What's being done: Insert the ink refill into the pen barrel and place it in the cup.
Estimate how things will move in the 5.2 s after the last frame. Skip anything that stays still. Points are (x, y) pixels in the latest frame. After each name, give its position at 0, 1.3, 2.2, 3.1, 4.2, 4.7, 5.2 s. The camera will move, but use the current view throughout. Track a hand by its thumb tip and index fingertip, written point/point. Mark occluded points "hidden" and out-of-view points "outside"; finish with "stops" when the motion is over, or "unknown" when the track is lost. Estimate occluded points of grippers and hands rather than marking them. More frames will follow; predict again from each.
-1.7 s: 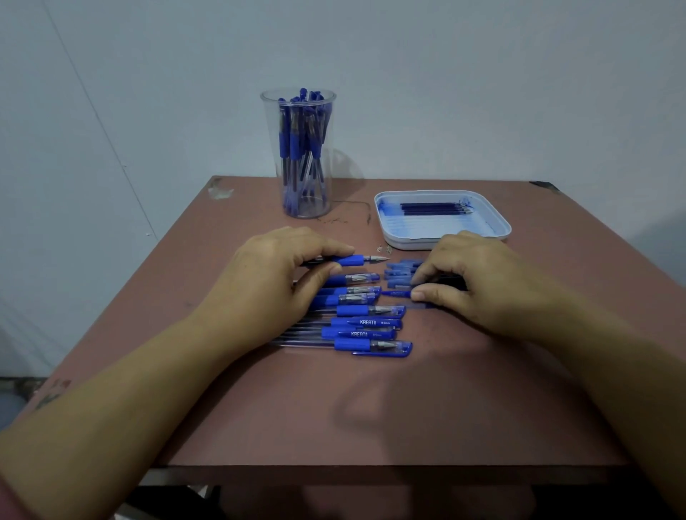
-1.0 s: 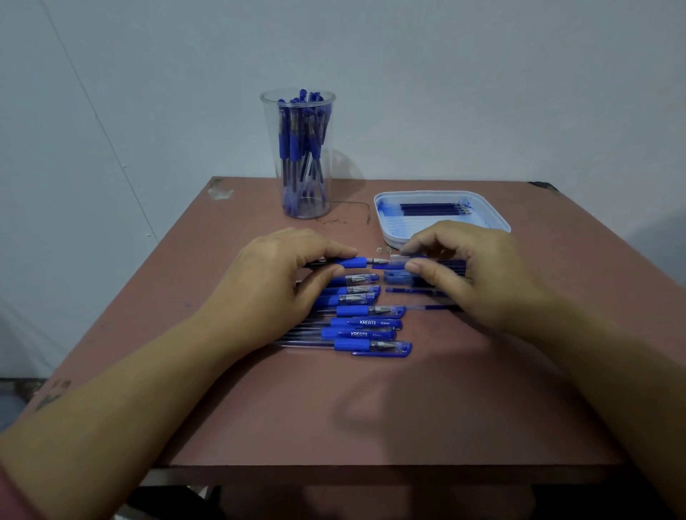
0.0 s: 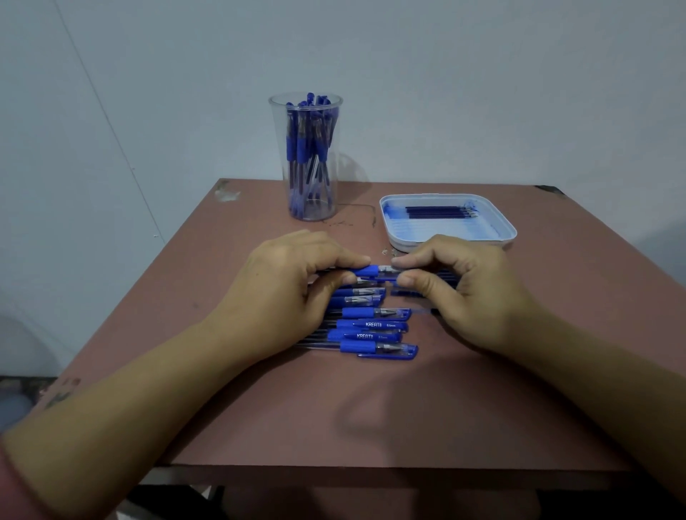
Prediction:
blue gel pen: (349, 271) (343, 73) hidden hidden hidden hidden hidden
clear pen cap with blue clip: (399, 273) (379, 46) hidden hidden hidden hidden hidden
blue gel pen: (334, 281) (334, 281) (334, 281) (335, 265) (325, 265) (333, 275) (340, 278)
clear pen cap with blue clip: (369, 281) (369, 281) (369, 281) (388, 256) (422, 257) (414, 293) (406, 294)
silver pen tip cone: hidden hidden hidden hidden (364, 264) (374, 274) (377, 276)
left hand: (345, 267)/(363, 255) (355, 322)/(345, 258) (356, 322)/(346, 255) (342, 277)/(353, 242) (326, 266)/(351, 248) (338, 274)/(355, 255) (346, 275)/(362, 259)
right hand: (398, 274)/(392, 259) (386, 38)/(396, 23) (356, 178)/(350, 145) (389, 260)/(382, 255) (421, 263)/(424, 252) (419, 291)/(410, 288) (385, 277)/(372, 268)

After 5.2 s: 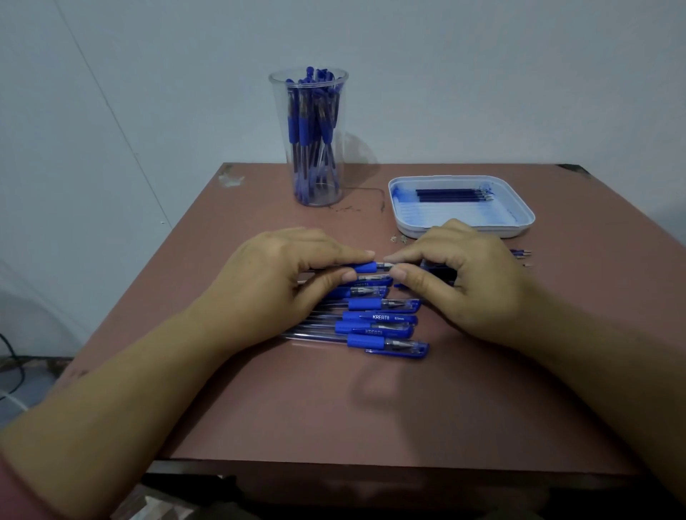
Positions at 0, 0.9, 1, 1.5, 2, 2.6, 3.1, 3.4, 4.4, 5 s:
blue gel pen: (345, 269) (346, 268) (348, 270) (348, 268) (345, 269) (346, 269) (342, 263) (341, 263) (345, 263) (332, 250)
silver pen tip cone: (385, 266) (385, 265) (385, 269) (391, 267) (386, 268) (387, 268) (418, 284) (402, 291) stops
blue ink refill: hidden hidden hidden hidden hidden hidden (389, 263) (391, 264) (398, 269) (435, 250)
left hand: (352, 265)/(369, 248) (353, 265)/(369, 249) (355, 266)/(370, 251) (353, 267)/(372, 249) (354, 267)/(371, 252) (353, 267)/(369, 250) (350, 260)/(365, 245) (351, 262)/(365, 247) (354, 262)/(369, 250) (341, 252)/(355, 240)
right hand: (393, 267)/(379, 258) (393, 264)/(385, 268) (391, 270)/(387, 270) (388, 276)/(385, 255) (391, 269)/(382, 265) (389, 267)/(381, 263) (424, 278)/(404, 279) (413, 278)/(385, 284) (406, 269)/(389, 248) (445, 242)/(429, 238)

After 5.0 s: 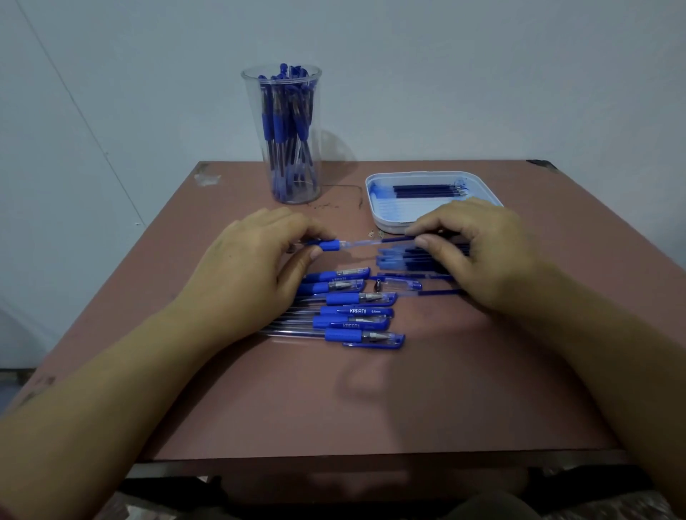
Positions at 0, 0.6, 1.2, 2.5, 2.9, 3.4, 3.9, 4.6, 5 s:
blue gel pen: (308, 246) (309, 246) (309, 247) (308, 246) (304, 243) (305, 248) (319, 257) stops
blue ink refill: (401, 239) (430, 244) (420, 236) (420, 236) (420, 236) hidden hidden hidden hidden
blue ink refill: hidden hidden (423, 193) (403, 244) (399, 253) (403, 247) (376, 259) (372, 255) (364, 254)
left hand: (317, 247)/(331, 236) (316, 249)/(330, 237) (317, 250)/(331, 237) (317, 248)/(331, 235) (312, 244)/(327, 233) (314, 248)/(330, 232) (329, 256)/(345, 241) stops
right hand: (419, 236)/(404, 231) (430, 242)/(417, 239) (419, 197)/(406, 185) (410, 248)/(407, 243) (401, 258)/(399, 252) (408, 246)/(400, 241) (380, 264)/(370, 248) (395, 254)/(390, 247) (385, 256)/(373, 246)

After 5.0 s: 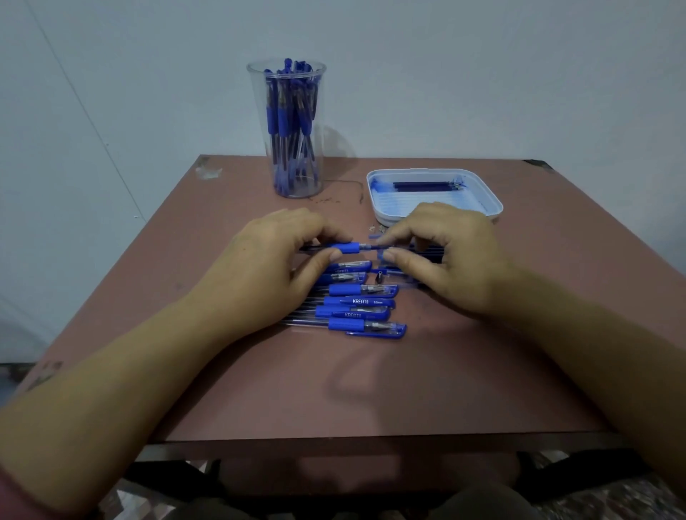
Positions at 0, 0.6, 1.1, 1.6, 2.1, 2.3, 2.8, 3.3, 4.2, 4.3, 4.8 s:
clear pen cap with blue clip: (400, 276) (400, 276) (400, 276) (400, 276) (400, 276) (400, 276) (400, 276) (400, 276) (395, 272) (394, 252) (388, 245)
silver pen tip cone: (379, 277) (376, 268) (374, 242) (373, 244) (371, 244) (371, 242) (375, 239) (377, 238) (367, 236) (367, 237) (372, 243)
left hand: (336, 250)/(347, 237) (325, 240)/(337, 228) (335, 246)/(348, 231) (338, 246)/(350, 232) (339, 247)/(350, 234) (339, 244)/(349, 234) (339, 237)/(347, 227) (339, 237)/(346, 227) (331, 238)/(339, 228) (331, 238)/(339, 228) (343, 244)/(347, 233)
right hand: (386, 249)/(375, 239) (375, 268)/(370, 264) (378, 251)/(376, 237) (374, 246)/(372, 230) (374, 244)/(365, 226) (372, 246)/(373, 234) (378, 238)/(376, 236) (377, 242)/(374, 215) (394, 271)/(390, 268) (398, 255)/(397, 255) (380, 243)/(373, 235)

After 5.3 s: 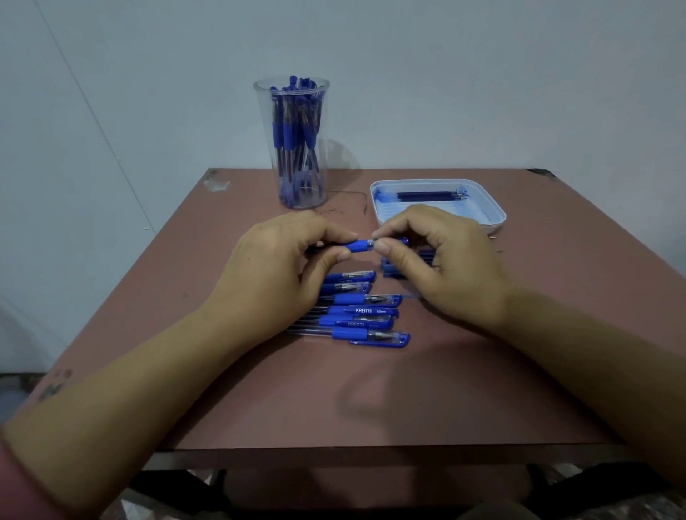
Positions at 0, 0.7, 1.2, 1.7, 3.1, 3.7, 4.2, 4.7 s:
blue gel pen: (338, 248) (384, 192) (370, 43) (312, 88) hidden hidden hidden hidden
clear pen cap with blue clip: (390, 243) (424, 146) outside (329, 47) hidden hidden hidden hidden
blue gel pen: (327, 278) (327, 278) (327, 278) (327, 278) (327, 278) (328, 261) (361, 249) (351, 247)
clear pen cap with blue clip: (359, 276) (359, 276) (359, 276) (359, 276) (359, 276) (372, 249) (406, 249) (401, 245)
left hand: (346, 246)/(352, 235) (353, 290)/(338, 244) (351, 289)/(341, 241) (348, 289)/(342, 236) (339, 276)/(335, 241) (352, 280)/(346, 232) (349, 254)/(379, 241) (348, 248)/(378, 230)
right hand: (377, 243)/(373, 237) (416, 152)/(410, 131) (420, 4)/outside (333, 52)/(338, 40) (364, 269)/(347, 263) (378, 245)/(369, 247) (403, 252)/(393, 239) (395, 242)/(386, 239)

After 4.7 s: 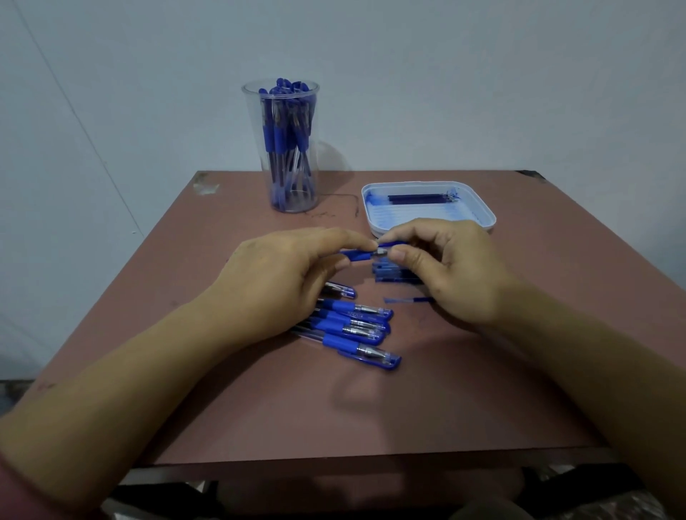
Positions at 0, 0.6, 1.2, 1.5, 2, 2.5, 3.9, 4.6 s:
blue gel pen: (341, 255) (316, 256) (323, 263) (324, 264) (324, 258) (322, 257) (299, 243) (301, 247)
clear pen cap with blue clip: (392, 250) (382, 285) (368, 288) stops
silver pen tip cone: hidden (367, 251) (370, 259) (370, 261) (370, 254) (375, 254) (385, 247) (362, 279)
left hand: (339, 254)/(369, 235) (329, 255)/(343, 238) (338, 260)/(350, 245) (338, 260)/(351, 246) (339, 257)/(349, 241) (340, 256)/(349, 239) (316, 240)/(325, 224) (318, 247)/(326, 229)
right hand: (386, 247)/(378, 244) (377, 291)/(369, 280) (374, 255)/(370, 255) (372, 264)/(373, 254) (370, 254)/(365, 248) (366, 260)/(364, 240) (382, 248)/(374, 239) (374, 259)/(353, 253)

